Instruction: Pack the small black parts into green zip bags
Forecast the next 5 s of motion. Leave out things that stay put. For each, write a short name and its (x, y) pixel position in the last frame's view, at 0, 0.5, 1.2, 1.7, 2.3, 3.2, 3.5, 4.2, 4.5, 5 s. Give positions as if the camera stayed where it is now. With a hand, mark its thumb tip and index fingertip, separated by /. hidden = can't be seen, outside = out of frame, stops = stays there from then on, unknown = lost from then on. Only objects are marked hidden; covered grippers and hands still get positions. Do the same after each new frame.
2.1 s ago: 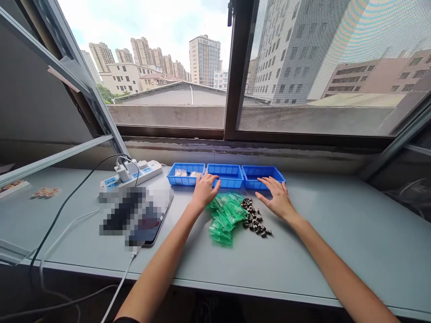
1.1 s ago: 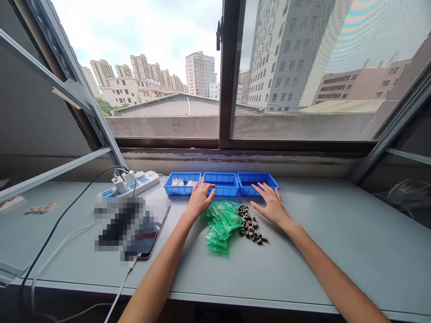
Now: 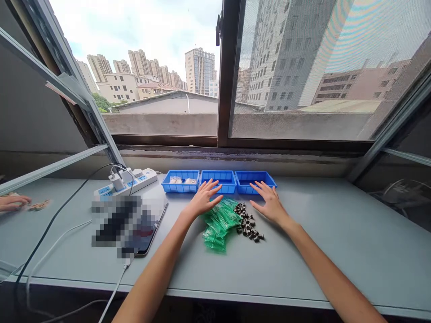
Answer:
blue plastic bin: (181, 181) (181, 181) (180, 182) (177, 182) (210, 178) (199, 198) (198, 198) (198, 194) (203, 187) (210, 184)
bunch of clear bags with white parts: (181, 180) (181, 180) (181, 180) (175, 182) (207, 177) (189, 210) (186, 213) (182, 224) stops
left hand: (222, 197)/(224, 187) (222, 196)/(224, 190) (196, 197)/(193, 185) (193, 188)/(192, 183) (218, 196)/(216, 190) (189, 186)/(192, 190) (186, 189)/(186, 190) (185, 192)/(185, 195) (192, 185)/(188, 198) (194, 181)/(195, 202)
right hand: (251, 200)/(248, 185) (251, 200)/(247, 185) (254, 195)/(252, 183) (256, 195)/(252, 188) (228, 177)/(242, 171) (201, 217)/(203, 198) (201, 221)/(199, 204) (202, 218)/(201, 203) (206, 212)/(207, 198) (214, 200)/(222, 184)

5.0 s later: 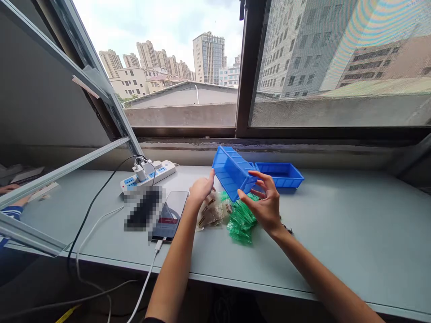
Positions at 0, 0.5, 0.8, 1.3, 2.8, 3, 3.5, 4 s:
blue plastic bin: (234, 174) (241, 171) (238, 165) (197, 169) stops
small black part: hidden hidden hidden hidden hidden hidden (260, 196) (252, 181)
left hand: (213, 171)/(215, 192) (226, 181)/(231, 169) (227, 174)/(233, 176) (193, 175)/(201, 171) (218, 178)/(217, 170) (231, 178)/(232, 170) (252, 201)/(250, 200) (249, 186)/(250, 182)
right hand: (239, 190)/(247, 174) (256, 176)/(263, 162) (260, 171)/(263, 161) (270, 176)/(270, 169) (267, 182)/(262, 176) (266, 185)/(264, 183) (261, 196)/(260, 197) (251, 183)/(251, 183)

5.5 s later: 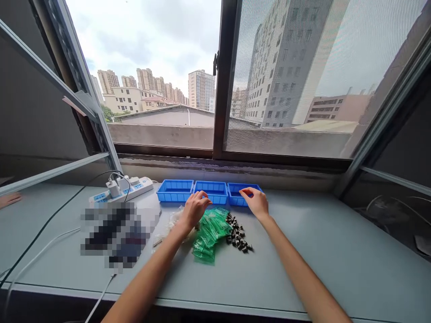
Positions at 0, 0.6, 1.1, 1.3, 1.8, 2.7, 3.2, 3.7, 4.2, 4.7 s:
left hand: (210, 203)/(210, 206) (215, 206)/(215, 209) (214, 207)/(211, 210) (213, 206)/(213, 208) (213, 210)/(212, 211) (213, 208)/(210, 210) (211, 204)/(211, 206) (211, 203)/(211, 205) (225, 207)/(223, 207) (231, 215)/(222, 216)
right hand: (240, 191)/(241, 194) (258, 196)/(257, 194) (256, 197)/(254, 196) (246, 204)/(243, 202) (234, 215)/(232, 218) (233, 218)/(235, 220) (236, 220)/(233, 218) (233, 218)/(234, 221) (232, 218)/(233, 219) (230, 210)/(229, 210)

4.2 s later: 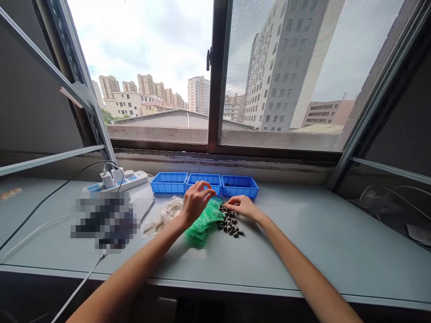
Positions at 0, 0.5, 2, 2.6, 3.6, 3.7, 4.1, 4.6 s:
small black part: (224, 205) (222, 198) (237, 187) hidden hidden hidden hidden hidden
left hand: (216, 193)/(214, 194) (222, 203)/(213, 204) (216, 199)/(214, 201) (216, 200)/(213, 202) (212, 204)/(212, 204) stops
right hand: (224, 207)/(225, 209) (220, 196)/(221, 198) (235, 184)/(235, 192) (226, 201)/(225, 195) (224, 209)/(223, 208) (225, 209)/(225, 204) (227, 208)/(226, 209) (226, 205)/(227, 205)

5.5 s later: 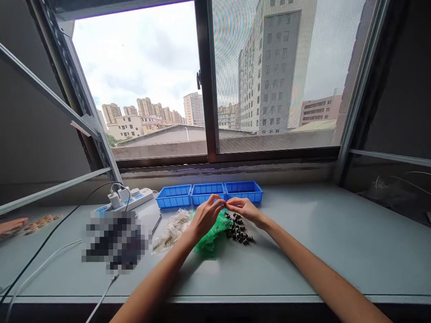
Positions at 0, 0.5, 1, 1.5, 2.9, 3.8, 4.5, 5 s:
small black part: (226, 205) (224, 205) (229, 201) (241, 197) (252, 190) hidden hidden hidden
small black part: hidden hidden hidden hidden hidden hidden (232, 213) (228, 202)
right hand: (225, 207)/(224, 209) (224, 207)/(225, 207) (229, 201)/(228, 201) (237, 197)/(241, 196) (251, 190)/(249, 189) (237, 223)/(231, 216) (234, 216)/(234, 213) (227, 201)/(226, 203)

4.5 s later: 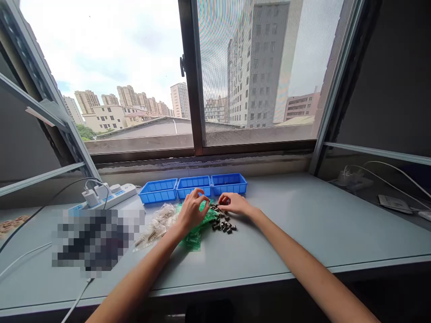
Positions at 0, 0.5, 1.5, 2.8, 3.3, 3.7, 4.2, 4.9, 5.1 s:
small black part: (218, 206) (212, 195) (211, 198) (232, 182) hidden hidden hidden hidden hidden
small black part: hidden hidden hidden hidden hidden hidden (221, 201) (217, 195) (211, 198)
right hand: (219, 208)/(219, 206) (211, 195)/(211, 197) (210, 199)/(209, 195) (230, 180)/(231, 182) (229, 182)/(227, 180) (218, 204)/(216, 203) (222, 200)/(221, 202) (215, 195)/(216, 198) (210, 200)/(210, 200)

